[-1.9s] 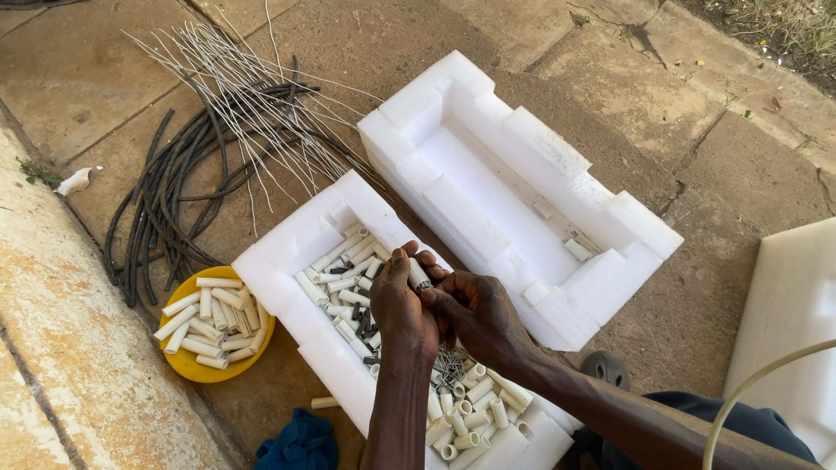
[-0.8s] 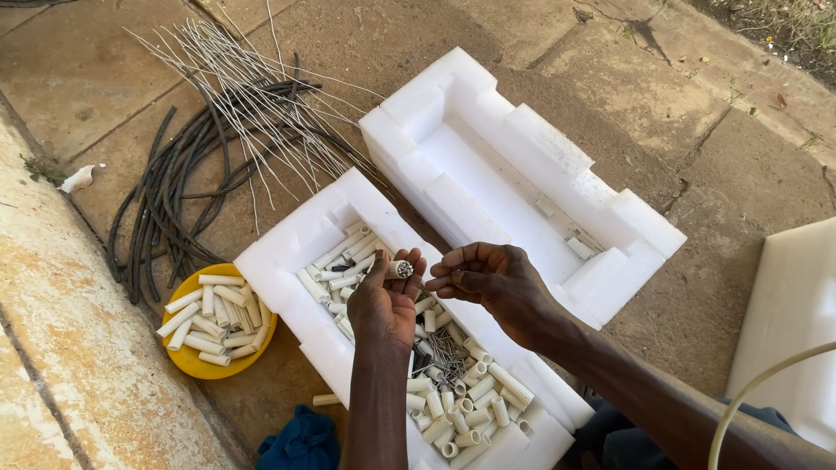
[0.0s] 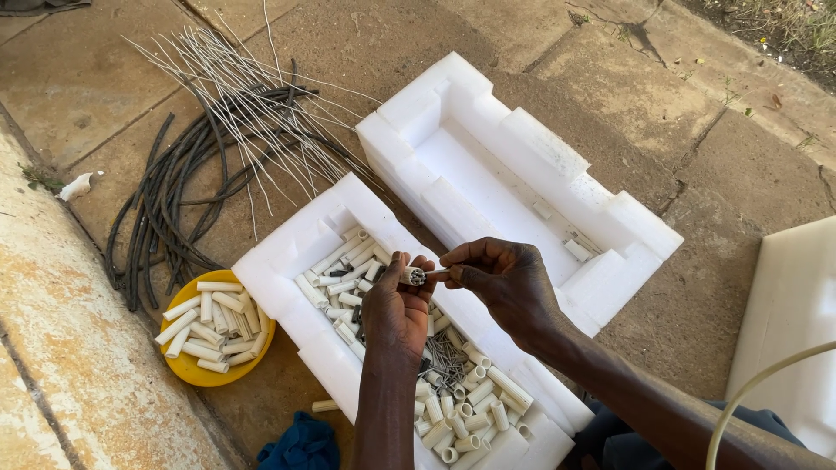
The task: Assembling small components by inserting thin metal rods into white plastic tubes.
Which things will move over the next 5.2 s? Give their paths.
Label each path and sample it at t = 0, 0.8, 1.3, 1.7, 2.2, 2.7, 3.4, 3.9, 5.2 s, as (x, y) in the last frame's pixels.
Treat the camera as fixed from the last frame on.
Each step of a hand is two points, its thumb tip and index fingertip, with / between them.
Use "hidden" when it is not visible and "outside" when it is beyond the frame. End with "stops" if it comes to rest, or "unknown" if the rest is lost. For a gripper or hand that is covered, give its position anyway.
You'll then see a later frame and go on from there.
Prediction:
left hand: (395, 256)/(408, 256) (396, 260)/(411, 255) (386, 260)/(404, 254) (386, 259)/(404, 252) (385, 259)/(403, 251) (386, 260)/(405, 252) (390, 257)/(410, 248) (395, 253)/(409, 243) (392, 251)/(404, 238)
right hand: (444, 268)/(442, 258) (445, 263)/(448, 272) (438, 287)/(434, 281) (441, 287)/(437, 288) (439, 287)/(437, 276) (442, 293)/(437, 277) (444, 282)/(442, 278) (450, 275)/(450, 269) (440, 274)/(434, 269)

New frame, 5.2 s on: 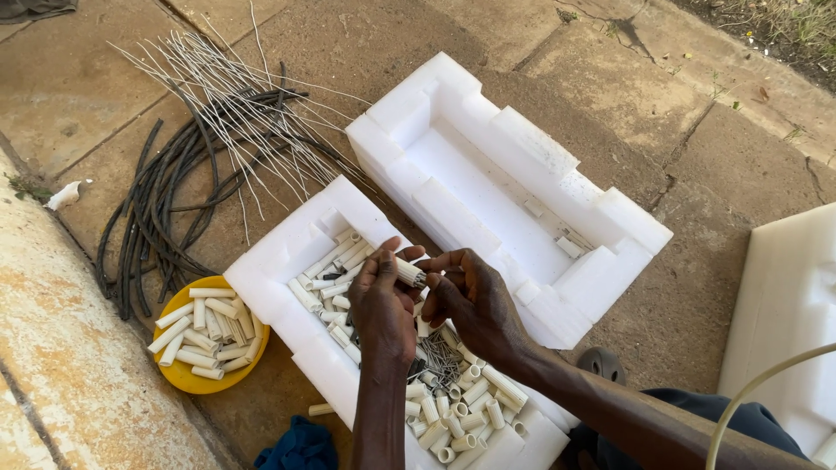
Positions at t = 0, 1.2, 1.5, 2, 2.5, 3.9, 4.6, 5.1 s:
white plastic tube packed with metal rods: (408, 272) (390, 287) (389, 288) (391, 285) (385, 283) (427, 294) stops
left hand: (383, 253)/(395, 239) (380, 264)/(382, 269) (365, 258)/(384, 266) (371, 249)/(391, 266) (365, 248)/(390, 268) (421, 241)/(449, 281) (426, 256)/(438, 276) (425, 252)/(446, 253)
right hand: (430, 275)/(425, 269) (429, 307)/(432, 333) (419, 309)/(419, 334) (408, 309)/(412, 329) (402, 324)/(426, 342) (438, 249)/(435, 255) (426, 275)/(427, 273) (427, 266)/(427, 275)

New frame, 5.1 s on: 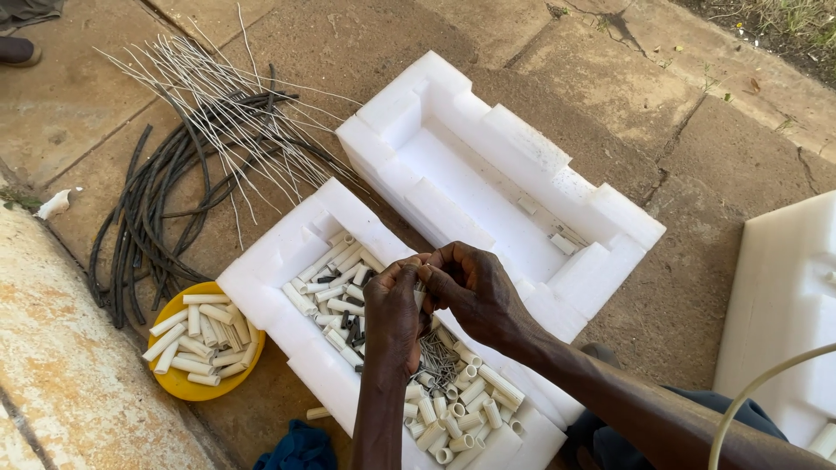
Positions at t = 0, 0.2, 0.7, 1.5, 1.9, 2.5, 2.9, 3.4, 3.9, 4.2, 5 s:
white plastic tube packed with metal rods: (418, 298) (417, 295) (407, 309) (420, 281) (426, 267) (491, 244) (495, 242) (478, 244) (516, 205) (459, 264) (420, 289)
short thin metal rod: hidden hidden (439, 264) hidden hidden (468, 303) (454, 300) (436, 296) (416, 291) (409, 285) (427, 275)
left hand: (417, 254)/(439, 254) (412, 251)/(437, 259) (417, 279)/(421, 256) (397, 247)/(436, 246) (418, 263)/(440, 258) (458, 270)/(474, 270) (495, 271)/(486, 268) (457, 255)/(456, 286) (416, 265)/(425, 262) (405, 267)/(412, 251) (423, 256)/(436, 237)
right hand: (419, 268)/(419, 277) (418, 264)/(423, 273) (443, 247)/(438, 256) (412, 278)/(422, 304) (417, 277)/(431, 281) (487, 227)/(478, 249) (496, 227)/(497, 233) (478, 230)/(468, 242) (519, 194)/(507, 186) (454, 257)/(446, 260) (445, 269)/(435, 261)

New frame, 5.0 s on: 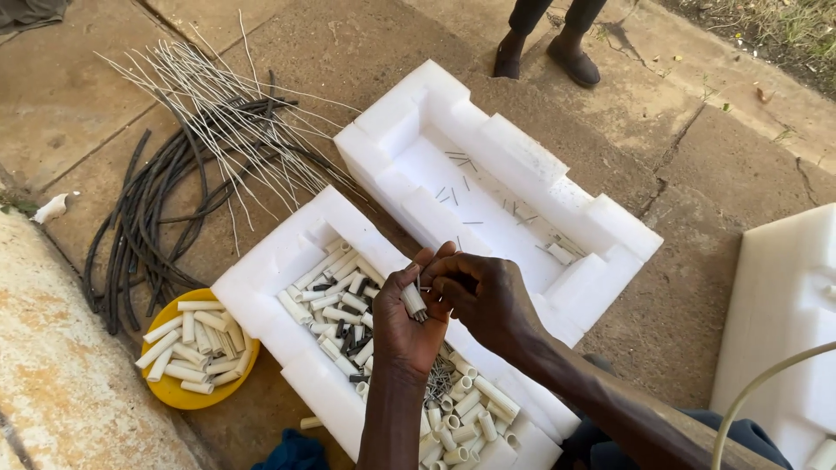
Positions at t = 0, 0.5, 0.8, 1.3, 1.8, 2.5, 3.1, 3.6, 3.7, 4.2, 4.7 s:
white plastic tube packed with metal rods: (413, 299) (420, 301) (422, 300) (402, 300) (397, 299) (395, 310) (353, 354) hidden hidden hidden hidden
short thin metal rod: (421, 285) (432, 279) (431, 279) (431, 268) hidden hidden hidden hidden hidden hidden hidden
left hand: (417, 266)/(430, 247) (422, 270)/(443, 244) (422, 270)/(442, 242) (386, 275)/(404, 258) (358, 267)/(388, 279) (374, 273)/(388, 287) (339, 300)/(350, 330) (310, 332)/(316, 369) (309, 333)/(314, 370) (303, 347)/(304, 369) (316, 357)/(311, 366)
right hand: (438, 281)/(428, 271) (430, 297)/(432, 277) (433, 296)/(433, 277) (433, 283)/(430, 271) (410, 316)/(407, 313) (406, 286)/(412, 289) (497, 207)/(497, 191) (436, 167)/(454, 145) (438, 160)/(462, 147) (428, 185)/(442, 176) (465, 212)/(464, 211)

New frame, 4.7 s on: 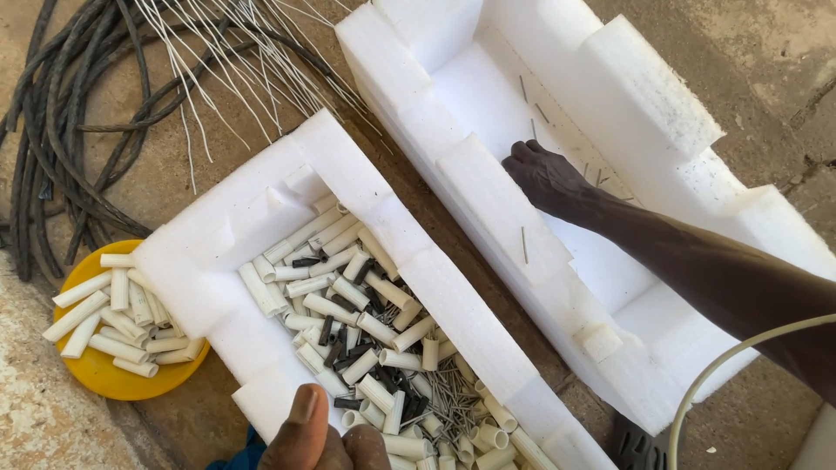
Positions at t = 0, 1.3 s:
left hand: (293, 360)/(286, 368) (351, 378)/(373, 437)
right hand: (517, 180)/(516, 178) (541, 224)/(548, 228)

